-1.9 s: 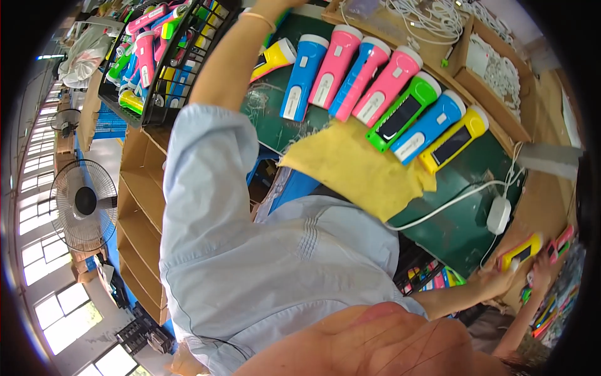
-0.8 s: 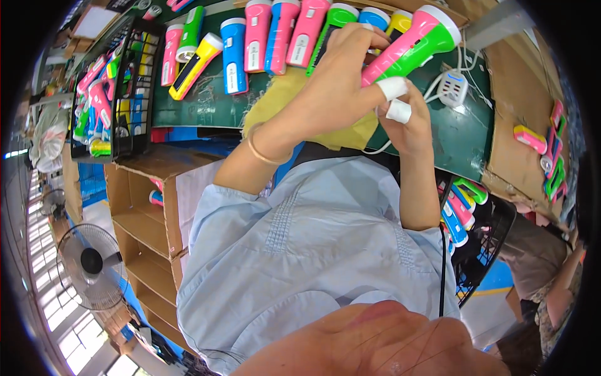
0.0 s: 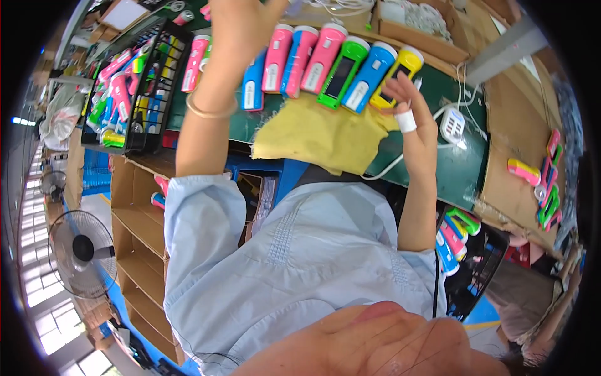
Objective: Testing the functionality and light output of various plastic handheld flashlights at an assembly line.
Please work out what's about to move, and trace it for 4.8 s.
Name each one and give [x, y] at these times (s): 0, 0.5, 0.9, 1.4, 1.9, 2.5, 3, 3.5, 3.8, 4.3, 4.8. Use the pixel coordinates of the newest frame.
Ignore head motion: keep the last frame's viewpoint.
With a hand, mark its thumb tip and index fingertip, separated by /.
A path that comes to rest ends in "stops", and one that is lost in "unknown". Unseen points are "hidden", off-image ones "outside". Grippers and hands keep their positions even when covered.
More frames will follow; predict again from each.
green and pink flashlight: [431, 146] [438, 180] [371, 169] [366, 123] [350, 84] [364, 102] [362, 102] [379, 144] [354, 119] [365, 121] [363, 114]
white USB charging cable: [390, 166] [390, 166] [416, 131] [425, 139] [393, 160] [394, 157] [410, 143] [424, 128] [414, 138] [388, 163] [421, 124]
left hand: outside [371, 178]/[374, 152] [373, 195]/[382, 154] [371, 106]/[383, 112] [376, 47]/[329, 11] [366, 64]/[375, 72] [311, 73]/[365, 81] [378, 180]/[383, 130] [371, 129]/[367, 113] [378, 139]/[370, 96] [380, 135]/[359, 95]
right hand: [397, 103]/[401, 78] [399, 147]/[407, 130] [374, 173]/[379, 141] [398, 155]/[394, 143] [410, 132]/[406, 124] [387, 131]/[384, 124] [354, 182]/[365, 157] [353, 173]/[368, 145] [387, 157]/[385, 151] [390, 133]/[387, 135] [380, 125]/[386, 128]

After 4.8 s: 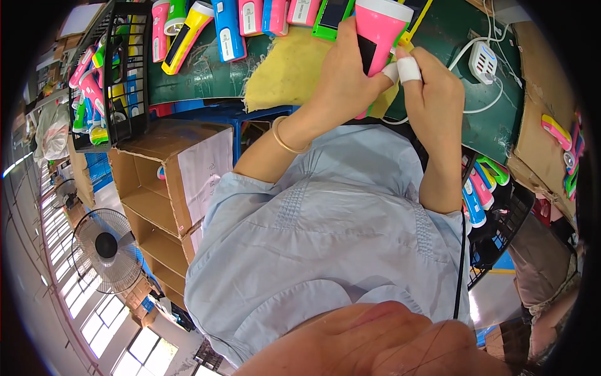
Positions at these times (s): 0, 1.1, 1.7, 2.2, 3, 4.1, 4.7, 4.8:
green and pink flashlight: [376, 52] [374, 43] [369, 42] [548, 106] [546, 123] stops
blue and pink flashlight: hidden hidden hidden hidden [466, 104] [375, 69] [369, 11] [376, 20]
white USB charging cable: [454, 64] [442, 70] [442, 70] [442, 70] [442, 70] [444, 73] [421, 108] [421, 108]
left hand: [398, 72]/[365, 24] outside outside/[378, 15] outside [404, 129]/[400, 92] [384, 38]/[391, 41] outside outside
right hand: [398, 61]/[407, 65] [382, 80]/[398, 52] [372, 55]/[365, 49] [545, 110]/[543, 105] [433, 57]/[438, 42] [422, 93]/[415, 81] [427, 55]/[423, 46] [421, 55]/[419, 45]

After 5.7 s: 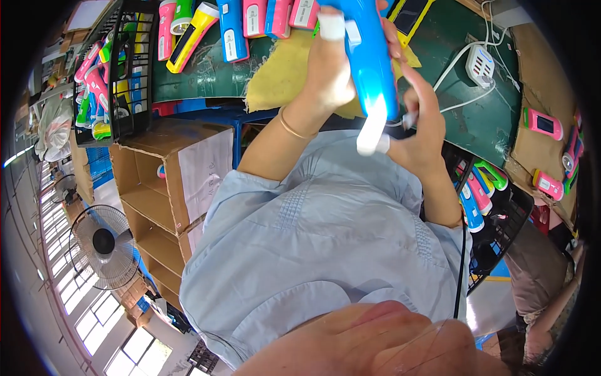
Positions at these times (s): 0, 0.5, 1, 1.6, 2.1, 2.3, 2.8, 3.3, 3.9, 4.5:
blue and pink flashlight: [368, 52] [390, 124] [377, 81] [380, 63] [368, 70] [371, 62] [358, 51] [370, 59] [558, 151] [551, 155]
left hand: [349, 16]/[383, 18] [382, 141]/[394, 92] [394, 110]/[377, 48] [400, 90]/[369, 39] [361, 35]/[368, 25] outside/[379, 14] outside/[367, 1] [301, 9]/[379, 25] outside [361, 18]/outside
right hand: [366, 122]/[387, 88] [417, 93]/[413, 87] [424, 102]/[419, 108] [392, 76]/[404, 84] [406, 94]/[398, 67] [379, 83]/[372, 65] [369, 76]/[365, 63] [380, 74]/[374, 59] [554, 150]/[554, 154] [444, 56]/[432, 28]

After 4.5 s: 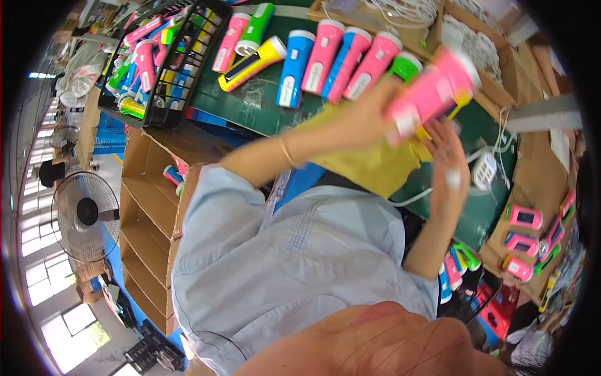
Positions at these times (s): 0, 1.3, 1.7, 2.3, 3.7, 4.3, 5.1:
pink and yellow flashlight: [430, 94] [405, 146] [407, 141] [413, 163] [418, 128] [414, 122] [395, 162]
white USB charging cable: [418, 196] [448, 178] [452, 174] [428, 192] [417, 197] [419, 198] [447, 178]
left hand: [405, 113]/[395, 78] [418, 137]/[421, 134] [419, 112]/[431, 134] [435, 177]/[427, 146] [429, 110]/[429, 112] [422, 84]/[434, 97] [387, 142]/[420, 139]
right hand: [456, 163]/[454, 131] [403, 184]/[411, 180] [426, 188]/[425, 173] [465, 143]/[455, 126] [431, 184]/[428, 169] [435, 149]/[437, 140] [376, 206]/[403, 181]

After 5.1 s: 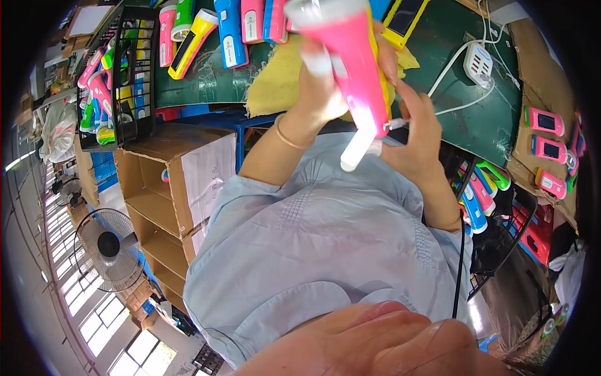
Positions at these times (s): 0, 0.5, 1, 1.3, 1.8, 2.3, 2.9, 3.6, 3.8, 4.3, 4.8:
pink and yellow flashlight: [357, 68] [388, 135] [376, 86] [379, 79] [383, 69] [374, 61] [370, 66] [563, 157] [555, 149] [552, 143] [552, 143]
blue and pink flashlight: hidden hidden hidden hidden hidden hidden hidden hidden hidden [418, 25] [363, 65]
left hand: [332, 45]/[380, 34] [388, 150]/[398, 98] [398, 110]/[383, 57] [400, 102]/[380, 51] [402, 89]/[373, 41] [350, 20]/[370, 10] [301, 13]/[387, 30] outside outside [390, 71]/[382, 38] [379, 52]/[381, 47]
right hand: [367, 134]/[387, 94] [406, 108]/[401, 92] [419, 107]/[415, 116] [402, 93]/[404, 94] [394, 80]/[403, 82] [407, 87]/[400, 65] [376, 85]/[371, 67] [560, 155]/[556, 158] [556, 155]/[558, 174] [431, 53]/[421, 31] [402, 102]/[401, 83]

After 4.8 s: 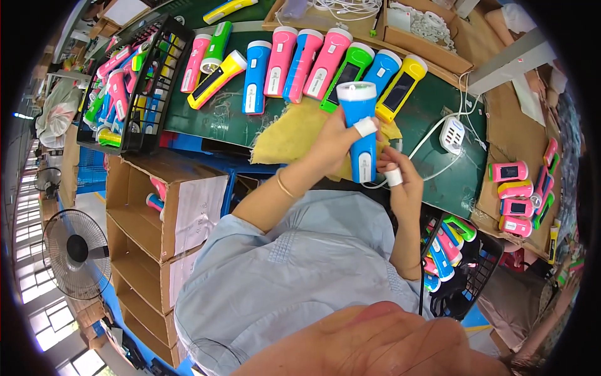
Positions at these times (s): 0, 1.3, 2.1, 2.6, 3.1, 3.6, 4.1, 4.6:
blue and pink flashlight: [361, 132] [369, 112] [368, 134] [359, 138] [370, 194] [365, 141] [365, 145] [354, 129]
white USB charging cable: [413, 152] [386, 178] [427, 133] [411, 153] [415, 147] [414, 151] [421, 141] [404, 160]
left hand: [373, 122]/[375, 118] [373, 78]/[384, 82] [365, 84]/[380, 99] [341, 101]/[374, 101] [370, 203]/[384, 170] [375, 170]/[364, 122] [379, 161]/[369, 117] [369, 119]/[357, 98]
right hand: [384, 165]/[385, 149] [389, 130]/[391, 121] [385, 166]/[384, 159] [356, 201]/[369, 168] [367, 182]/[376, 153] [390, 169]/[389, 173] [385, 150]/[389, 155] [419, 157]/[418, 145]

